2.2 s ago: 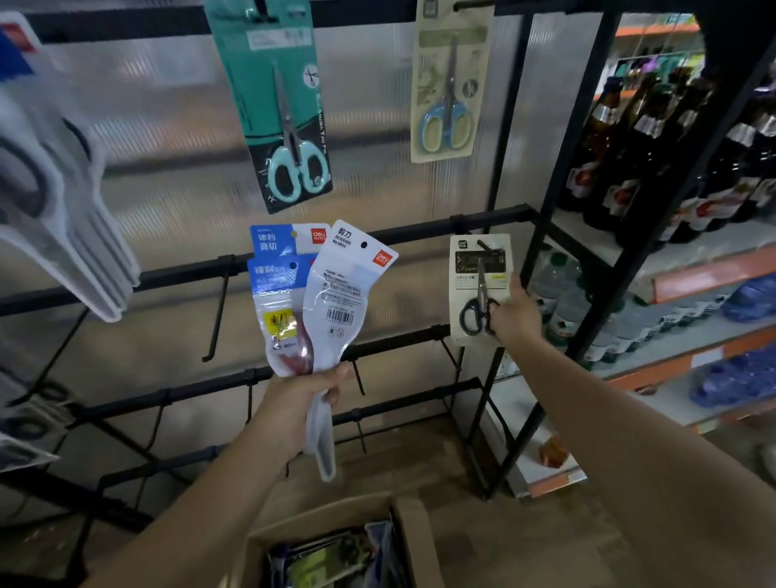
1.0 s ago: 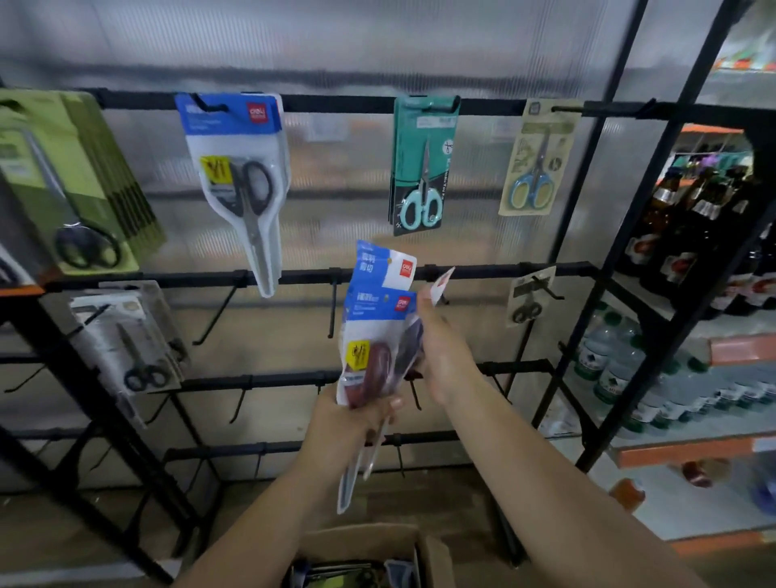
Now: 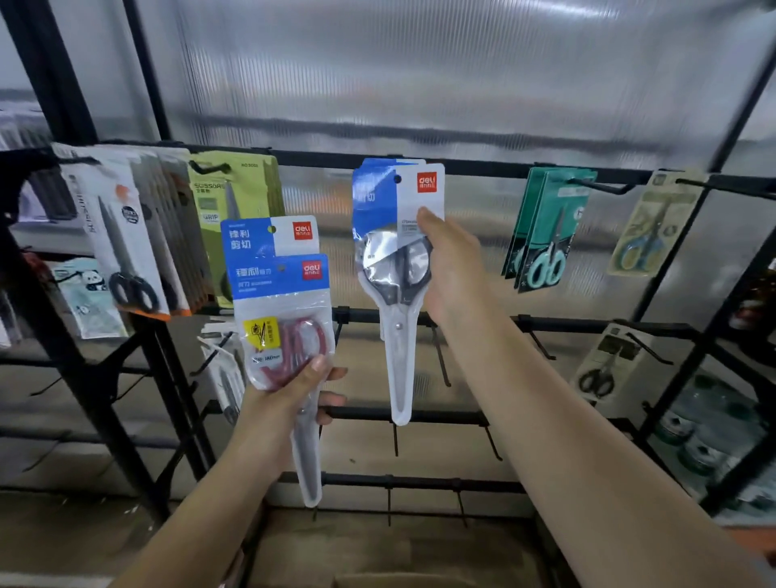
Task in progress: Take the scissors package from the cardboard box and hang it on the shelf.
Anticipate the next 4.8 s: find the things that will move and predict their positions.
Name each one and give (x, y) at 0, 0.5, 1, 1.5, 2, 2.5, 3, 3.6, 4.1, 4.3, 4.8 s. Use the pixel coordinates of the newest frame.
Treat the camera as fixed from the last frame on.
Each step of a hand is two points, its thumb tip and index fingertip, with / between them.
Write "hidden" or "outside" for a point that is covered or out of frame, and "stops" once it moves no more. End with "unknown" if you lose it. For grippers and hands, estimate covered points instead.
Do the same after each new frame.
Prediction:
blue-white pack of black scissors: (399, 269) (392, 271) (391, 261) (394, 254) (376, 238) (376, 238) hidden hidden hidden hidden hidden
blue-topped pack of red scissors: (291, 348) (282, 341) (294, 341) (292, 339) (292, 357) (345, 337) (397, 246) (404, 246) (385, 242) (385, 242) hidden
blue-white pack of black scissors: (272, 239) (261, 237) (275, 237) (273, 235) (281, 257) (261, 336) (273, 332) (281, 328) (303, 328) (338, 327) (387, 255)
left hand: (326, 360)/(329, 347) (314, 358)/(321, 342) (322, 357)/(331, 345) (321, 356)/(330, 346) (311, 398)/(333, 365) (313, 380)/(322, 376) (307, 373)/(320, 375) (315, 370)/(329, 371) (327, 374)/(344, 383) (350, 373)/(367, 391) (347, 360)/(344, 356)
right hand: (409, 217)/(400, 217) (416, 216)/(406, 218) (416, 201)/(412, 212) (410, 199)/(411, 211) (337, 308)/(340, 319) (363, 283)/(355, 277) (419, 171)/(414, 189) (420, 177)/(420, 196) (394, 257)/(402, 254) (361, 241)/(352, 244) (403, 176)/(404, 185)

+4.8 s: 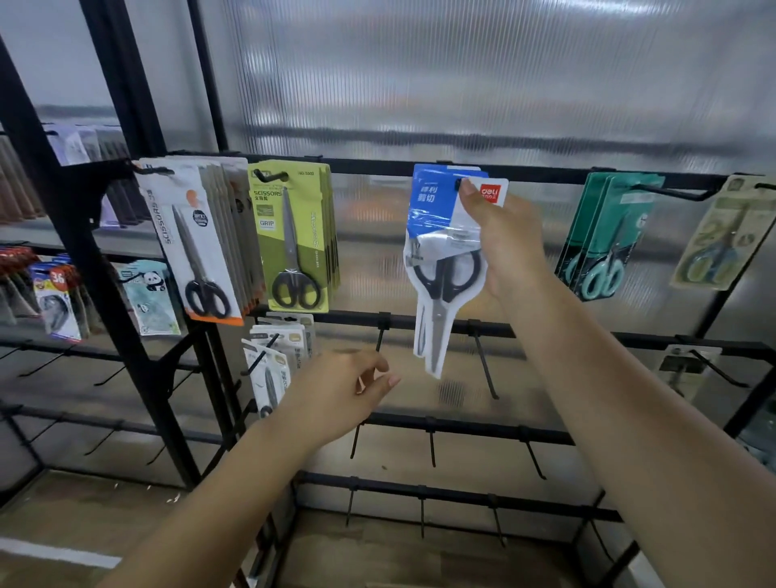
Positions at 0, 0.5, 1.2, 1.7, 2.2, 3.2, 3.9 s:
green pack of black scissors: hidden hidden outside outside outside outside (653, 547)
left hand: (398, 368)/(393, 363) (393, 365)/(391, 365) (414, 506)/(400, 507) outside outside outside (597, 584)/(584, 549)
right hand: (460, 182)/(461, 192) (464, 205)/(462, 218) (515, 522)/(511, 528) outside outside outside (633, 536)/(603, 486)

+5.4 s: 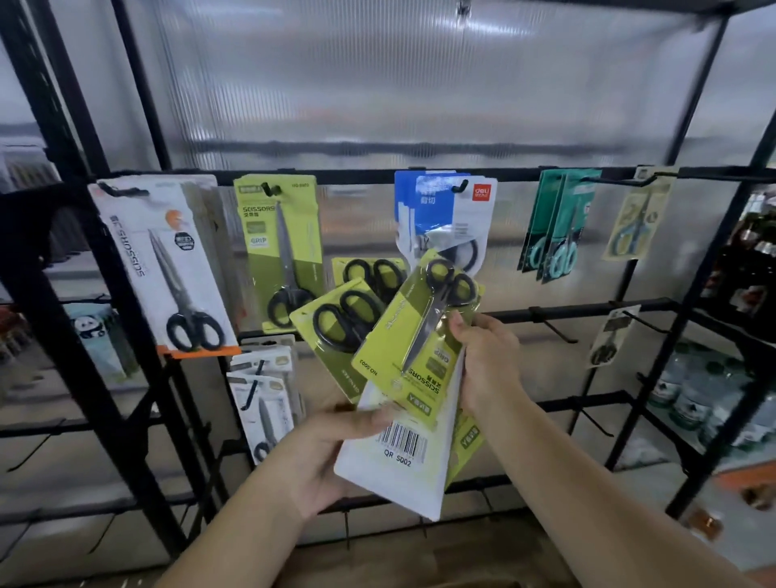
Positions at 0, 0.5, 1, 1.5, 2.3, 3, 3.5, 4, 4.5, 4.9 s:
green pack of black scissors: (421, 337) (402, 350) (437, 342) (358, 376) (322, 270) (292, 269) (266, 255) stops
green pack of black scissors: (400, 449) (333, 473) (326, 407) (294, 396) (184, 364) (164, 403) (243, 398) (236, 362) (219, 386) (280, 284)
green pack of black scissors: (339, 333) (290, 353) (247, 356) (205, 347) (67, 350) (54, 382) (131, 416) (188, 419) (193, 437) (182, 412)
green pack of black scissors: (370, 281) (325, 296) (261, 290) (222, 278) (71, 268) (64, 297) (129, 329) (173, 287) (161, 297) (155, 285)
left hand: (399, 444)/(425, 393) (334, 454)/(351, 405) (324, 431)/(323, 380) (284, 405)/(288, 370) (173, 388)/(176, 344) (162, 426)/(168, 386) (158, 420)/(184, 401) (209, 413)/(229, 392) (206, 410)/(225, 387) (195, 406)/(216, 375)
right hand: (444, 318)/(448, 315) (430, 338)/(445, 337) (454, 355)/(467, 331) (433, 385)/(422, 366) (340, 339)/(337, 320) (302, 345)/(296, 354) (280, 359)/(275, 347) (233, 374)/(242, 334) (224, 426)/(211, 352) (247, 315)/(302, 227)

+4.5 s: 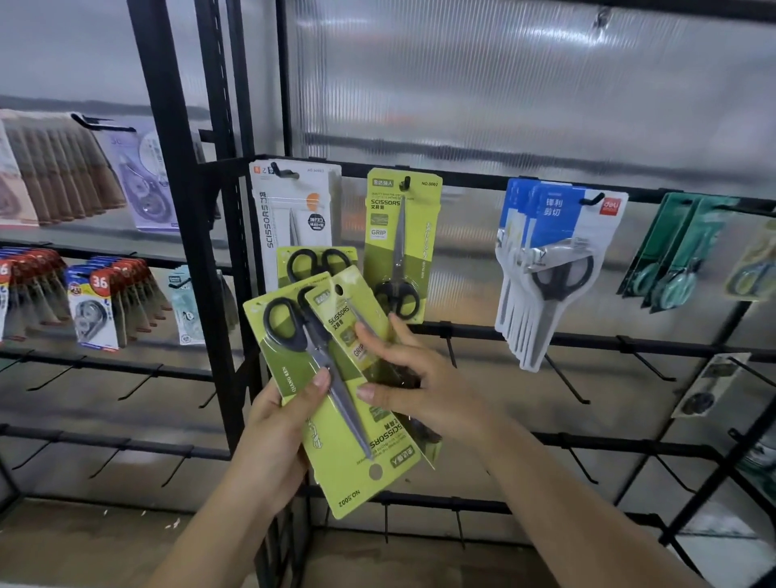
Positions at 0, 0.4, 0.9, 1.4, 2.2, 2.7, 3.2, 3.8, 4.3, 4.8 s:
green pack of black scissors: (370, 352) (425, 270) (403, 261) (414, 255) (402, 247) (402, 247) hidden hidden hidden hidden
green pack of black scissors: (332, 394) (331, 369) (321, 379) (326, 381) (380, 381) (393, 362) (410, 279) (398, 266) (399, 244) (399, 244)
green pack of black scissors: (316, 267) (316, 256) (306, 266) (312, 266) (321, 305) (310, 313) (309, 349) (310, 363) (336, 377) (384, 339)
left hand: (347, 372)/(350, 356) (347, 366)/(344, 345) (322, 369)/(331, 357) (328, 372)/(338, 358) (350, 379)/(342, 353) (342, 386)/(340, 354) (320, 385)/(323, 367) (322, 405)/(326, 378) (331, 425)/(338, 415) (296, 398)/(302, 381)
right hand: (350, 391)/(347, 323) (378, 294)/(437, 221) (392, 254)/(445, 196) (412, 270)/(444, 207) (431, 365)/(423, 334) (432, 361)/(425, 353) (425, 232)/(416, 234) (417, 250)/(416, 255) (415, 311)/(404, 320) (441, 296)/(442, 302)

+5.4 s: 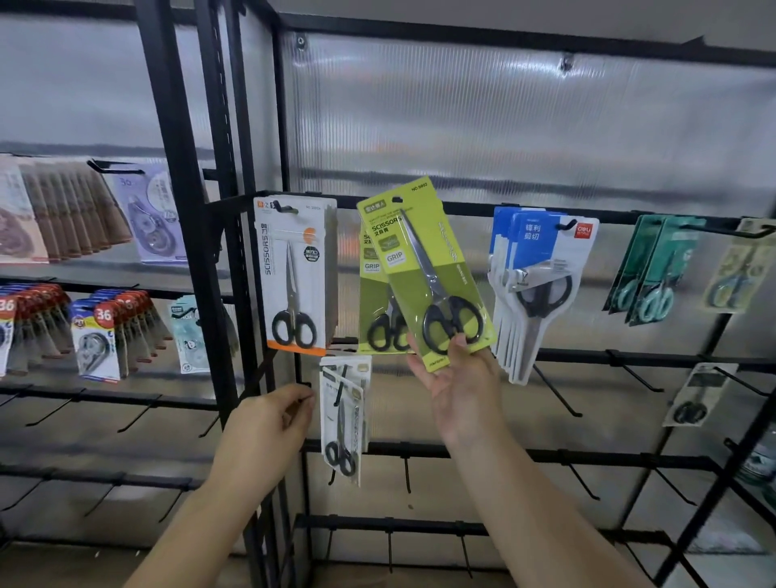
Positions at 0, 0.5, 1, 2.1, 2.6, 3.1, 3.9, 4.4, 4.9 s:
green pack of black scissors: (426, 274) (430, 290) (395, 281) stops
left hand: (307, 400)/(318, 392) (314, 413)/(325, 404) (351, 420)/(360, 417) outside outside outside outside outside outside
right hand: (444, 335)/(441, 322) (448, 343)/(452, 327) (428, 399)/(434, 387) outside outside outside outside outside outside

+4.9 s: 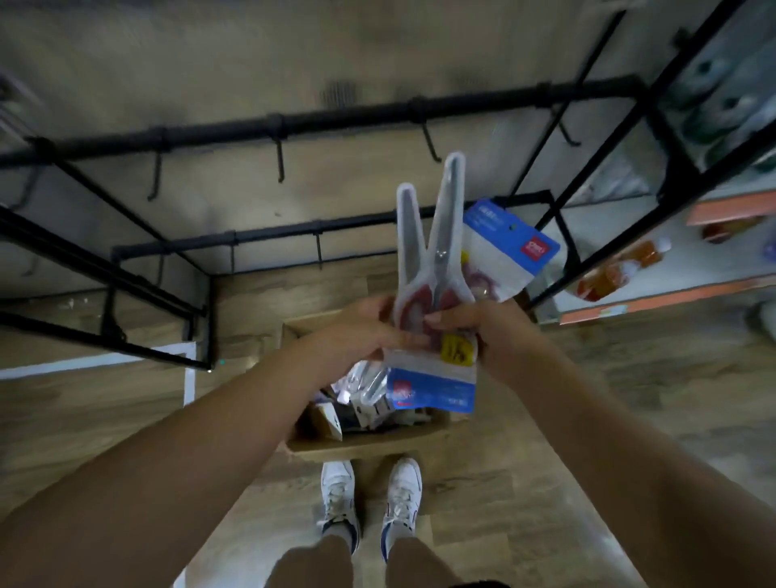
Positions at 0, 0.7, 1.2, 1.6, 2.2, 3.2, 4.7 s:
blue-topped pack of red scissors: (495, 269) outside outside outside outside (93, 34) hidden
bunch of red scissors packs: (432, 318) (321, 72) outside outside outside outside outside
left hand: (434, 346)/(427, 313) (358, 172)/(348, 43) unknown

